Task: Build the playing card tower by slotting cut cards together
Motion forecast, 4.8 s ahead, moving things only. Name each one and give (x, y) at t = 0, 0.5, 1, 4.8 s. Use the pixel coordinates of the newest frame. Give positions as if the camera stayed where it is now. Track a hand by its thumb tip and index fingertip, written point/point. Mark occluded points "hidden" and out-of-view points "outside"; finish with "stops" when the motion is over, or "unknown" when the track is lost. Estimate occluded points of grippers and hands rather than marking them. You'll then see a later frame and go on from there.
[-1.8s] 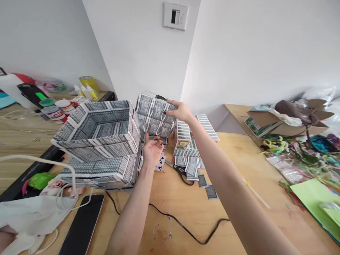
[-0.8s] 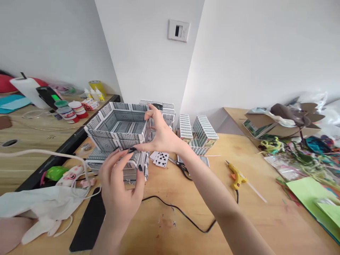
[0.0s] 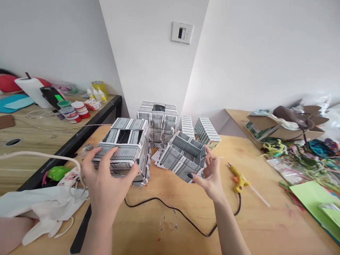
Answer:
open playing-card tray: (183, 157) (179, 164) (181, 172) (178, 188)
playing-card box with slot: (122, 143) (103, 135) (117, 145) (156, 104)
playing-card box with slot: (139, 169) (139, 169) (139, 169) (147, 66)
left hand: (132, 163)/(121, 148) (111, 152)/(91, 142) (142, 172)/(99, 164) unknown
right hand: (192, 173)/(205, 160) (189, 182)/(201, 168) (189, 190)/(200, 177) (193, 55)/(179, 63)

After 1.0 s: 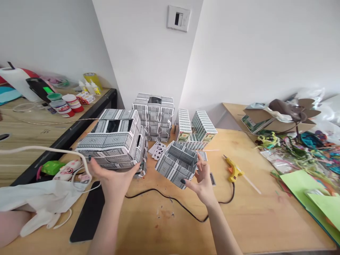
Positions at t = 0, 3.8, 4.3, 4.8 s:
open playing-card tray: (177, 164) (174, 178) stops
playing-card box with slot: (112, 138) (151, 94) stops
playing-card box with slot: (141, 152) (140, 53) (145, 61) (150, 67)
right hand: (185, 180)/(196, 167) (188, 38)/(174, 50) unknown

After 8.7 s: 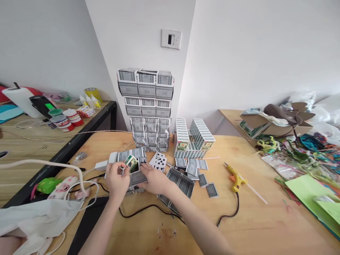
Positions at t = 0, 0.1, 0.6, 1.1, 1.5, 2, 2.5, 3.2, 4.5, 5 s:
open playing-card tray: (180, 186) (180, 186) (180, 186) (182, 193) (220, 93) (146, 57) (149, 58) (148, 55) stops
small green card pack: (132, 164) (137, 165) (176, 194) (182, 196) hidden hidden hidden hidden hidden hidden
left hand: (126, 167)/(126, 168) (130, 167)/(127, 169) (164, 191)/(164, 178) (160, 186)/(165, 183) (156, 182)/(160, 184) (157, 184)/(160, 187) (160, 186)/(163, 191) (162, 189)/(165, 193) (147, 185)/(140, 172) (144, 182)/(143, 171)
right hand: (138, 187)/(141, 165) (139, 187)/(147, 156) (176, 194)/(181, 177) (189, 210)/(185, 214) (248, 114)/(243, 113) (157, 43)/(158, 44) (161, 48)/(159, 47) (171, 28)/(169, 20) (170, 190)/(167, 191) (172, 190)/(168, 191)

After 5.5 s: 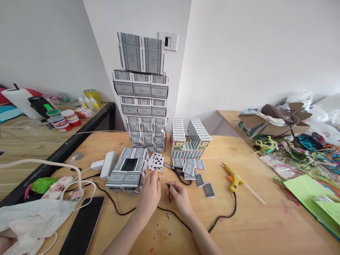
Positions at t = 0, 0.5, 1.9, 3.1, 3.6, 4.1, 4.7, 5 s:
face-up playing cards: (156, 162) (157, 159) (162, 168) stops
cut playing card: (189, 169) (189, 169) (198, 167) (152, 166) (130, 164) (129, 163) (128, 161) hidden
left hand: (157, 179)/(158, 167) (159, 162)/(155, 155) (169, 176)/(174, 168) (148, 171)/(148, 172) (125, 164)/(123, 169) (124, 165)/(121, 169) (124, 165)/(127, 162) (122, 153)/(126, 148)
right hand: (169, 185)/(166, 185) (182, 186)/(179, 186) (196, 168)/(192, 163) (186, 185)/(184, 185) (185, 185)/(183, 186) (184, 185)/(183, 186) (183, 184)/(181, 186) (170, 175)/(166, 172)

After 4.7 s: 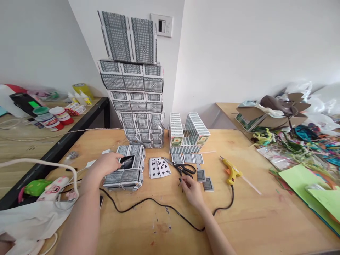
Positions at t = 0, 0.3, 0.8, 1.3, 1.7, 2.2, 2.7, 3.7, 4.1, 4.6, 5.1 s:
bunch of cut playing cards: (187, 159) (187, 159) (187, 159) (187, 159) (187, 157) (190, 157) (166, 165) (166, 175) (168, 176) (165, 176) (158, 176)
left hand: (120, 163)/(125, 161) (118, 151)/(122, 146) (119, 154)/(121, 149) (151, 159)/(155, 156) (179, 160)/(174, 156) (171, 162)/(170, 152) (155, 166)/(156, 158) (125, 159)/(127, 154) (126, 159)/(127, 152) (125, 154)/(126, 153) (148, 170)/(148, 167)
right hand: (182, 180)/(180, 181) (168, 171)/(165, 169) (138, 160)/(139, 147) (193, 158)/(196, 153) (189, 160)/(199, 152) (194, 160)/(195, 158) (175, 167)/(180, 167) (171, 175)/(172, 174) (173, 175)/(174, 173) (171, 177)/(172, 173) (165, 175)/(165, 171)

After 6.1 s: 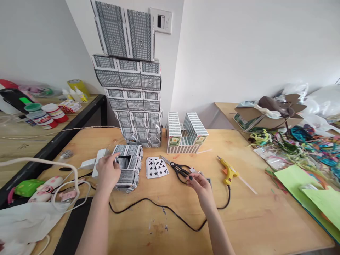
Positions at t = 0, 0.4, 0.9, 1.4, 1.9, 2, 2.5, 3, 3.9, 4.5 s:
small cut card pieces: (206, 181) (206, 181) (206, 181) (206, 181) (202, 181) (201, 180) (200, 175) (172, 180) (182, 172) (118, 154)
left hand: (117, 162)/(121, 155) (119, 166)/(122, 166) (121, 161)/(122, 156) (118, 160)/(117, 159) (124, 164)/(122, 170) (128, 166)/(126, 171) (136, 166)/(128, 173) (167, 184)/(169, 176) (120, 160)/(121, 159) (118, 159)/(118, 158)
right hand: (192, 178)/(191, 176) (208, 177)/(207, 175) (212, 177)/(211, 175) (212, 177)/(212, 175) (204, 182)/(207, 175) (201, 182)/(203, 179) (201, 175)/(201, 171) (178, 176)/(178, 174) (185, 174)/(183, 177) (166, 179)/(163, 182)

